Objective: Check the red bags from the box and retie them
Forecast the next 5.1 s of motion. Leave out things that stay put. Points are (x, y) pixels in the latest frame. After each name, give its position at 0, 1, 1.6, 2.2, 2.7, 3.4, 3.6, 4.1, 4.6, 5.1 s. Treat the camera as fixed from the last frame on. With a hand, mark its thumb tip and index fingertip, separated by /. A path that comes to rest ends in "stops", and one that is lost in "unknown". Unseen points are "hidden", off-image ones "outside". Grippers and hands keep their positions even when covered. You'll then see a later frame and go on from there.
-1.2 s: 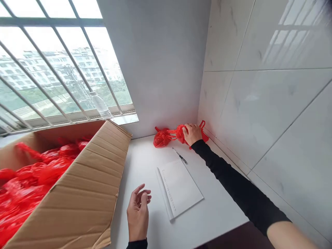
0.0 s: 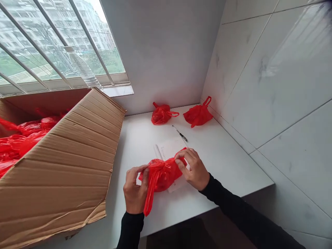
red plastic bag: (163, 174) (155, 178) (159, 184) (156, 185) (156, 184) (152, 188) (154, 188) (153, 194) (151, 193) (160, 193)
left hand: (147, 170)/(147, 168) (133, 175)/(129, 189) (142, 185)/(134, 180) (141, 182)/(140, 171) (126, 180)/(135, 166) (115, 192)/(124, 174) (122, 195)/(131, 176) (122, 199)/(128, 181) (114, 198)/(122, 182) (109, 176)/(129, 161)
right hand: (180, 160)/(177, 161) (189, 162)/(190, 149) (177, 183)/(174, 173) (168, 176)/(170, 172) (176, 177)/(174, 177) (179, 188)/(175, 188) (185, 192)/(181, 194) (171, 199)/(164, 194) (178, 182)/(168, 175) (183, 173)/(173, 162)

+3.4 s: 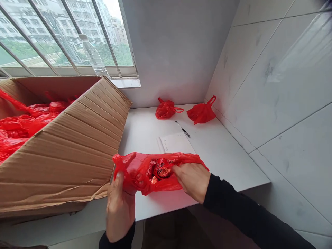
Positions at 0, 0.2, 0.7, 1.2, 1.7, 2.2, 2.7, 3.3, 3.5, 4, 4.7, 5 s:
red plastic bag: (156, 172) (157, 173) (156, 178) (155, 175) (163, 176) (160, 172) (169, 179) (162, 183) (164, 186) (166, 185) (168, 189) (159, 193)
left hand: (123, 168)/(131, 156) (129, 172)/(136, 158) (129, 176)/(134, 163) (122, 175)/(128, 164) (121, 151)/(137, 143) (126, 150)/(131, 158) (180, 161)/(178, 162) (158, 151)/(159, 153) (167, 170)/(163, 160) (150, 162)/(162, 147) (164, 189)/(162, 166) (64, 171)/(44, 136)
right hand: (180, 175)/(176, 176) (185, 180)/(181, 182) (172, 185)/(165, 180) (181, 167)/(171, 161) (184, 164)/(176, 152) (186, 153)/(179, 146) (160, 157)/(149, 140) (169, 167)/(163, 165) (167, 158)/(159, 137) (160, 156)/(156, 158) (168, 181)/(162, 163) (165, 177)/(159, 175)

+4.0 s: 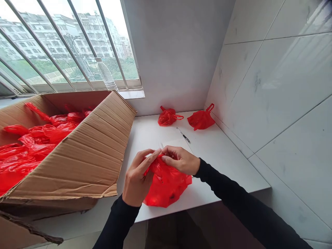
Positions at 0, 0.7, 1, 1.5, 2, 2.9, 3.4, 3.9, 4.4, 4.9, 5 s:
red plastic bag: (166, 183) (169, 189) (161, 193) (147, 169) (138, 155) (143, 154) (142, 156) (140, 160) (144, 162) stops
open cardboard box of red bags: (64, 151) (64, 151) (64, 151) (5, 178) outside (28, 163) stops
left hand: (153, 163)/(163, 150) (165, 189)/(164, 168) (89, 167)/(76, 141) (33, 171)/(9, 164) (9, 170)/outside (129, 138)/(135, 143) (121, 140)/(133, 143) (118, 142)/(124, 149) (140, 153)/(139, 145) stops
right hand: (161, 158)/(158, 160) (169, 182)/(164, 165) (166, 178)/(161, 176) (144, 155)/(145, 154) (138, 146)/(139, 140) (149, 147)/(147, 142) (148, 152)/(152, 157) (151, 155)/(151, 155) (143, 154)/(146, 145) stops

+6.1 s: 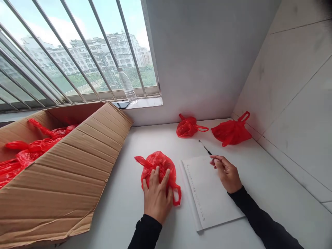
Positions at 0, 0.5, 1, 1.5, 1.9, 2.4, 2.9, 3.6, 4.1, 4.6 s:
red plastic bag: (159, 174) (140, 133) stops
red plastic bag: (187, 127) (187, 127) (185, 138) (182, 154) (188, 161) (191, 165) (189, 164) (197, 170) (193, 180) (189, 170)
left hand: (167, 186)/(168, 169) (151, 132)/(153, 125) unknown
right hand: (213, 160)/(208, 157) (211, 157)/(207, 157) (211, 157)/(206, 156) (193, 154)/(193, 150) (203, 155)/(201, 157) (202, 158)/(200, 157) (205, 154)/(204, 150) (238, 156)/(230, 159) (264, 234)/(241, 201) (201, 192)/(190, 184)

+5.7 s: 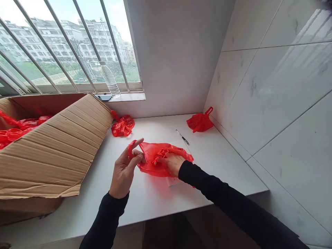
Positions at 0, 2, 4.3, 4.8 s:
red plastic bag: (158, 159) (168, 161) (165, 158) (170, 154)
left hand: (141, 155)/(143, 142) (154, 162)/(152, 145) unknown
right hand: (166, 166)/(157, 164) (178, 162)/(174, 156) (202, 160)/(200, 155) (184, 122)/(178, 113)

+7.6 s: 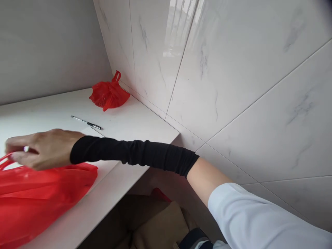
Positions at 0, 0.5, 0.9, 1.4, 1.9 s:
red plastic bag: hidden (35, 204) (15, 227) (21, 242) outside

